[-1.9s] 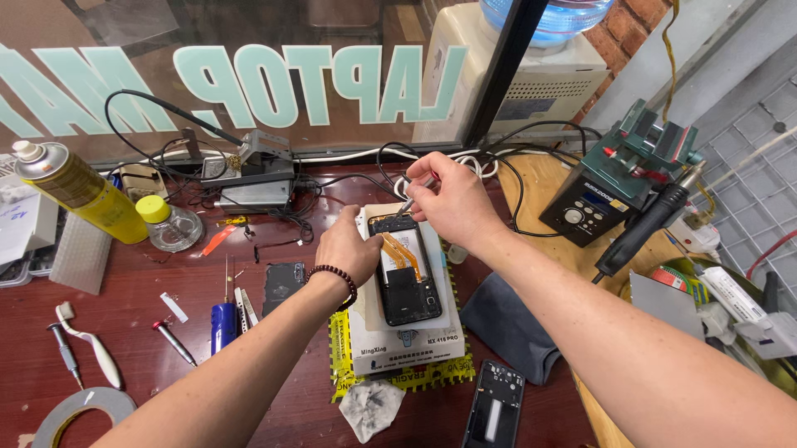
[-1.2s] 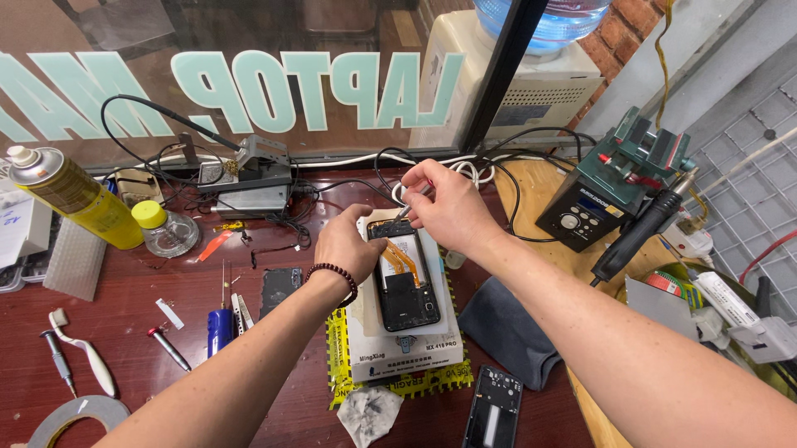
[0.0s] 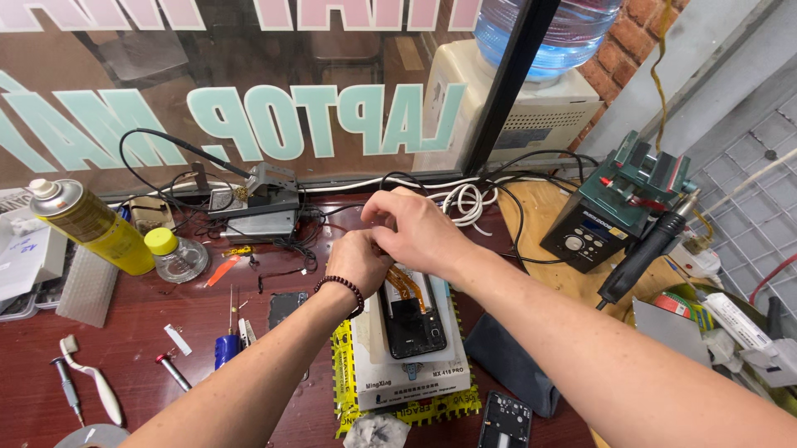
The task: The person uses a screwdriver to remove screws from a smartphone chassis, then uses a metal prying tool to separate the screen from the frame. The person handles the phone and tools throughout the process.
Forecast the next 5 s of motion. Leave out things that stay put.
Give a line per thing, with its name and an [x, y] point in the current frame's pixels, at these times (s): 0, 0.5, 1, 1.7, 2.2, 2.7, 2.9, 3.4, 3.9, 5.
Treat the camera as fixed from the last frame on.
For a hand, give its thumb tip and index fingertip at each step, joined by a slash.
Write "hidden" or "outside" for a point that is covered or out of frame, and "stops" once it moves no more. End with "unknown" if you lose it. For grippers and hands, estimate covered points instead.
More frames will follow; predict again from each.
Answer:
silver precision screwdriver with red cap: [384, 225] [393, 225] [402, 225] [413, 224] [434, 225] [434, 229] stops
left hand: [391, 254]/[388, 247] [391, 253]/[388, 248] [391, 258]/[391, 249] [389, 260]/[390, 250] [386, 254]/[400, 220] [364, 233]/[363, 196] [339, 250]/[329, 221] [354, 271]/[351, 243] [347, 278]/[346, 255] [400, 264]/[399, 246]
right hand: [380, 230]/[375, 221] [378, 218]/[366, 214] [400, 228]/[379, 223] [410, 218]/[399, 209] [429, 210]/[424, 205] [424, 221]/[417, 214] stops

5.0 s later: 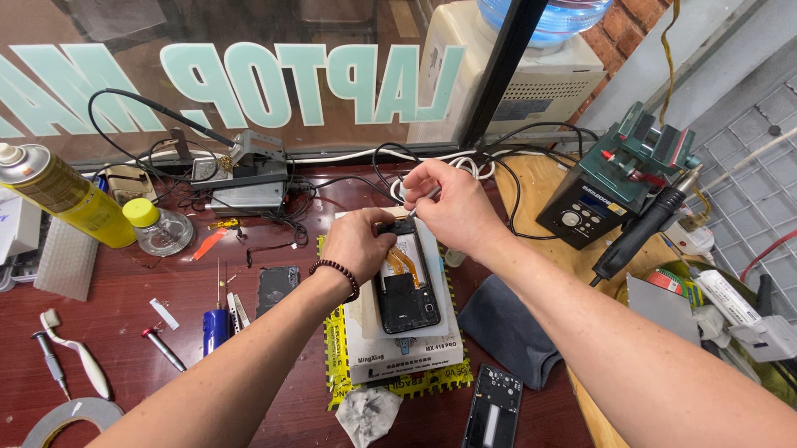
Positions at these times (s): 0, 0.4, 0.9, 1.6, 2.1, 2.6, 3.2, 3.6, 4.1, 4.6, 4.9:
silver precision screwdriver with red cap: [421, 204] hidden hidden hidden [404, 200] [412, 198] [437, 195] [434, 195] [418, 197] [408, 201] [402, 202]
left hand: [392, 239]/[390, 220] [389, 236]/[394, 225] [390, 235]/[393, 226] [392, 231]/[390, 223] [391, 234]/[393, 223] [393, 234]/[393, 222] [388, 233]/[387, 225] [394, 229]/[383, 219] [337, 232]/[333, 222] [344, 257]/[341, 238] [346, 254]/[343, 240]
right hand: [419, 196]/[409, 187] [392, 186]/[396, 178] [382, 197]/[381, 195] [389, 198]/[366, 195] [401, 189]/[382, 185] [407, 189]/[391, 180] [443, 184]/[425, 173] [441, 184]/[423, 169] [420, 188]/[406, 173] [395, 182]/[412, 181] [385, 192]/[388, 185]

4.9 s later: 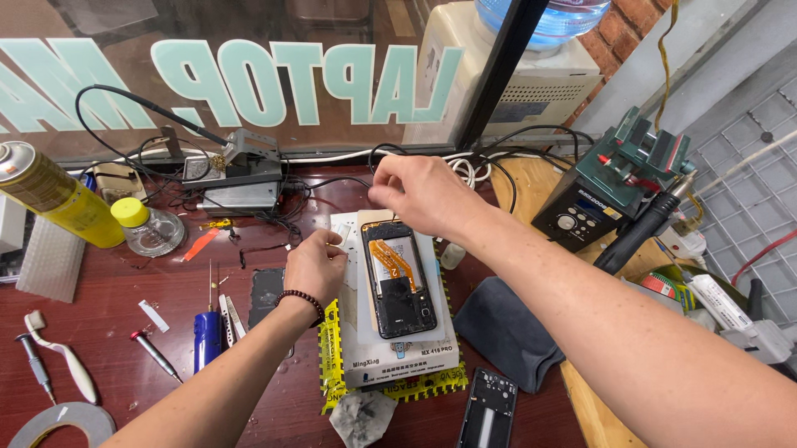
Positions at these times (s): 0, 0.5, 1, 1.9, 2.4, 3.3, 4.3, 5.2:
silver precision screwdriver with red cap: [397, 204] [400, 201] [398, 200] [439, 206] [453, 209] [457, 214] [436, 210] [412, 206]
left hand: [340, 255]/[337, 241] [346, 235]/[340, 224] [387, 224]/[390, 208] [383, 215]/[390, 193] [395, 214]/[405, 199] [333, 237]/[330, 216] [349, 248]/[346, 229] [389, 227]/[395, 220]
right hand: [380, 193]/[384, 187] [398, 182]/[382, 180] [392, 182]/[385, 175] [439, 194]/[431, 183] [448, 199]/[444, 189] [457, 200]/[454, 190] [436, 194]/[428, 190] [414, 189]/[398, 183]

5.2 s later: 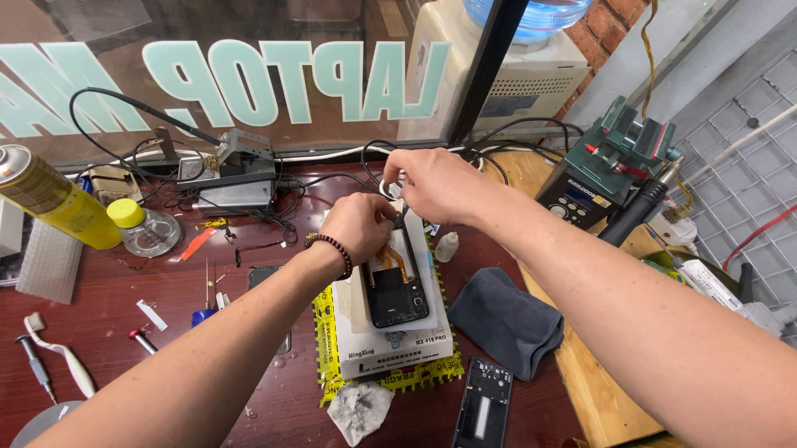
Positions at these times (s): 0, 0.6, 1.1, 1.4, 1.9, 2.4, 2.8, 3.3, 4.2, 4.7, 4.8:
silver precision screwdriver with red cap: [406, 202] [405, 201] [406, 202] [407, 201] [436, 192] [463, 200] [458, 199] [456, 200] [421, 198] [416, 200] [410, 202]
left hand: [384, 223]/[390, 217] [387, 225]/[391, 216] [389, 225]/[391, 216] [388, 226]/[392, 217] [390, 214]/[405, 194] [414, 225]/[426, 212] [390, 228]/[406, 195] [323, 224]/[315, 196] [352, 206]/[353, 202] [386, 225]/[390, 208] [389, 224]/[394, 210]
right hand: [407, 184]/[392, 179] [405, 184]/[378, 181] [394, 186]/[379, 180] [407, 187]/[388, 177] [441, 180]/[425, 168] [463, 190]/[453, 179] [457, 189]/[447, 178] [455, 189]/[446, 178] [424, 180]/[412, 174] stops

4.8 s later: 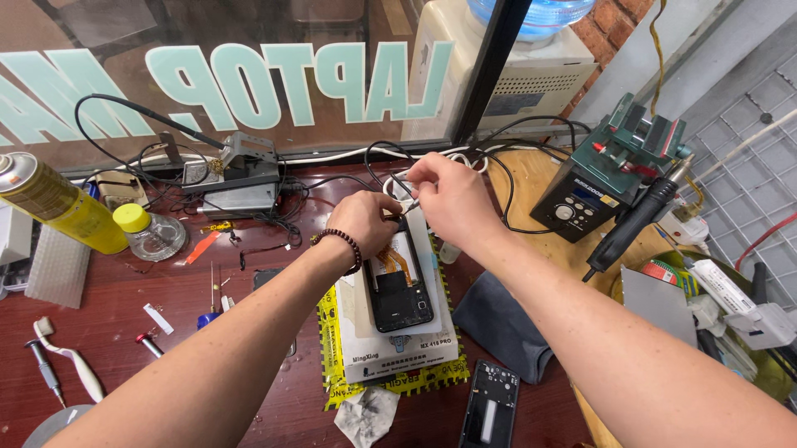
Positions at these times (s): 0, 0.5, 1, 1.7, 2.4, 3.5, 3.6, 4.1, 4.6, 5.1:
silver precision screwdriver with red cap: [415, 203] hidden hidden [407, 193] [415, 194] [403, 197] [401, 197] [401, 198] [386, 197] [382, 196]
left hand: [394, 224]/[399, 211] [392, 230]/[389, 220] [395, 230]/[394, 218] [393, 228]/[397, 213] [395, 229]/[398, 213] [349, 264]/[344, 264] [351, 264]/[345, 263] [352, 262]/[347, 259] [353, 264]/[348, 260] [345, 221]/[343, 221]
right hand: [423, 179]/[414, 179] [387, 193]/[402, 186] [390, 186]/[376, 181] [399, 182]/[384, 174] [414, 174]/[395, 170] [398, 178]/[388, 171] [400, 177]/[388, 170] [397, 176]/[389, 171] [381, 190]/[367, 181] [366, 179]/[355, 178]

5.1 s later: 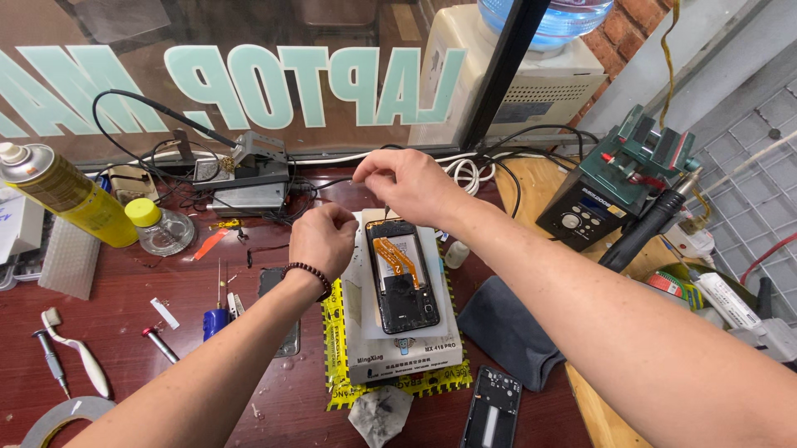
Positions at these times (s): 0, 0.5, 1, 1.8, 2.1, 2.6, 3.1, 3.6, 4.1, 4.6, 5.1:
silver precision screwdriver with red cap: [390, 199] [394, 200] [421, 197] [423, 211] [418, 212] [420, 213] [415, 199] [392, 203] [379, 210] [376, 199] [377, 203]
left hand: [352, 222]/[349, 222] [374, 226]/[378, 187] [380, 223]/[396, 192] [384, 232]/[396, 199] [378, 235]/[389, 199] [383, 232]/[387, 195] [343, 244]/[340, 220] [356, 253]/[355, 229] [357, 253]/[355, 232] [356, 249]/[355, 233] [372, 232]/[371, 207]
right hand: [374, 181]/[363, 180] [388, 184]/[369, 176] [419, 180]/[404, 174] [426, 194]/[410, 188] [423, 196]/[405, 191] [422, 195]/[406, 189] [415, 181]/[404, 175] [389, 184]/[379, 182] [363, 194]/[377, 185] [373, 196]/[348, 190] [372, 182]/[351, 182]

